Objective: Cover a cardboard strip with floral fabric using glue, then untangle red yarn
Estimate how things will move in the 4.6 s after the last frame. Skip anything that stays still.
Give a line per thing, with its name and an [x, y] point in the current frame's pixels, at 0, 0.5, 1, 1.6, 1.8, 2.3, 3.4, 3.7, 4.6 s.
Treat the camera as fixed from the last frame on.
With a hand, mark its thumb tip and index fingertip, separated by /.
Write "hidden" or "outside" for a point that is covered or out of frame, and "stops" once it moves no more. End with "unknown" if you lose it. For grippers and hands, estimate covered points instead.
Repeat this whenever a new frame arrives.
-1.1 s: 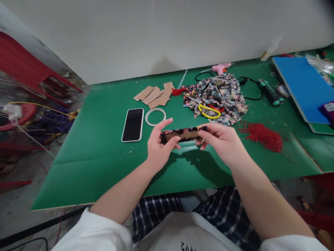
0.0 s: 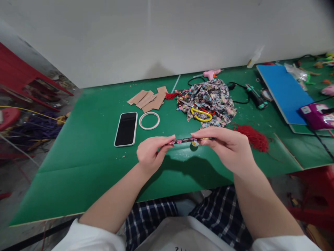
floral fabric-covered cardboard strip: [188, 140] [178, 134] [164, 129] [164, 130] [166, 131] [170, 130] [161, 141] [159, 146] [162, 139]
small white glue bottle: [195, 144] [195, 144] [195, 144] [198, 138] [208, 135] [220, 133] stops
left hand: [169, 144]/[176, 138] [177, 141]/[175, 135] [171, 136]/[165, 120] [169, 140]/[167, 122] [169, 133]/[168, 121] [173, 137]/[169, 119] [177, 149]/[159, 136] [179, 152]/[170, 142] [178, 154]/[164, 133]
right hand: [201, 141]/[194, 138] [211, 125]/[208, 124] [222, 118]/[215, 115] [195, 141]/[195, 138] [204, 134]/[206, 132] [215, 135]/[218, 130] [186, 145]/[180, 141] [185, 147]/[182, 147] [182, 146]/[185, 148]

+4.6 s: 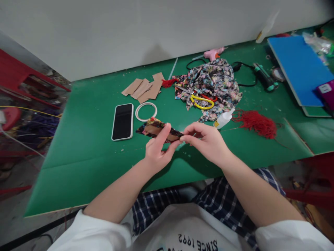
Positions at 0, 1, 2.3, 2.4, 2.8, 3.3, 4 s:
floral fabric-covered cardboard strip: [158, 131] [164, 125] [175, 118] [175, 118] [176, 118] [177, 116] [176, 122]
left hand: [177, 146]/[160, 124] [181, 145]/[164, 115] [180, 135]/[180, 125] [181, 135]/[181, 125] [181, 134]/[181, 126] [181, 131]/[178, 131] [167, 121]/[162, 136]
right hand: [180, 137]/[184, 139] [184, 138]/[184, 142] [180, 134]/[186, 140] [180, 134]/[186, 140] [179, 134]/[186, 140] [178, 133]/[183, 142] [177, 139]/[174, 143]

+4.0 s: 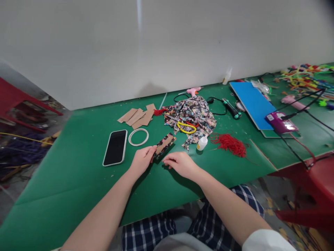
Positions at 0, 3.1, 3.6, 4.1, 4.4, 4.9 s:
tangled red yarn bundle: [231, 144] [231, 144] [231, 144] [231, 144] [230, 144] [220, 150]
left hand: [157, 146]/[152, 159] [168, 121]/[153, 109] [168, 122]/[150, 110] unknown

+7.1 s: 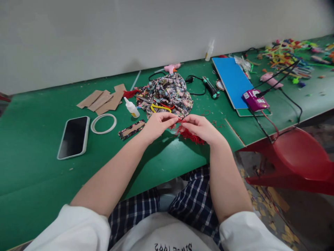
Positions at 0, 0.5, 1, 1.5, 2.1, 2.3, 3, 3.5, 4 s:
tangled red yarn bundle: [191, 135] [194, 132] [187, 133] [179, 128] [185, 132] stops
left hand: [179, 119]/[179, 120] [184, 129]/[182, 133] [182, 117]/[186, 120] [173, 110]/[174, 114] [177, 116]/[179, 120] [180, 120]/[178, 128] [180, 115]/[181, 117] [181, 122]/[180, 126] [182, 122]/[181, 125]
right hand: [182, 124]/[181, 125] [192, 115]/[191, 122] [182, 120]/[181, 124] [173, 125]/[175, 132] [178, 118]/[176, 112] [178, 120]/[176, 115] [185, 114]/[185, 113] [181, 118]/[179, 115] [180, 118]/[179, 118]

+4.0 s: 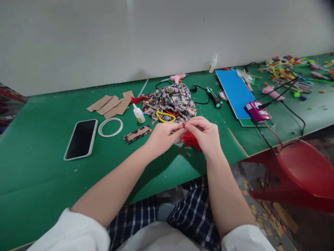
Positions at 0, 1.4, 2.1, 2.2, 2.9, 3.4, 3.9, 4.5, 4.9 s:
left hand: [187, 130]/[186, 133] [188, 133]/[184, 137] [188, 133]/[186, 137] [188, 133]/[185, 138] [187, 135]/[182, 142] [187, 136]/[181, 143] [187, 136]/[180, 143] [187, 136]/[184, 143] [182, 135]/[179, 143]
right hand: [186, 126]/[185, 126] [185, 129]/[184, 125] [188, 125]/[189, 124] [188, 125]/[189, 124] [192, 121]/[193, 121] [194, 120]/[194, 121] [195, 119]/[195, 120] [196, 118]/[195, 120] [189, 122]/[185, 118]

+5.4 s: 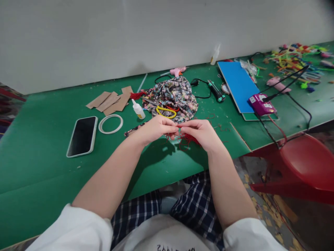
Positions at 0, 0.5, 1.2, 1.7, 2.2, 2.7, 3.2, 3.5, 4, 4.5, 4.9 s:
tangled red yarn bundle: [188, 138] [192, 138] [192, 137] [196, 134] [192, 133] stops
left hand: [180, 130]/[178, 135] [180, 133]/[176, 139] [189, 126]/[189, 127] [186, 121]/[185, 124] [183, 113]/[181, 117] [184, 115]/[183, 117] [186, 119]/[185, 121] [186, 117]/[185, 120] [183, 117]/[183, 119] [185, 119]/[185, 120] [185, 119]/[183, 123]
right hand: [180, 129]/[178, 125] [185, 127]/[184, 130] [187, 126]/[186, 129] [197, 117]/[195, 120] [187, 117]/[189, 112] [188, 117]/[189, 115] [188, 119]/[188, 118] [187, 118]/[188, 116] [186, 118]/[187, 115] [187, 118]/[187, 117] [185, 120]/[187, 117]

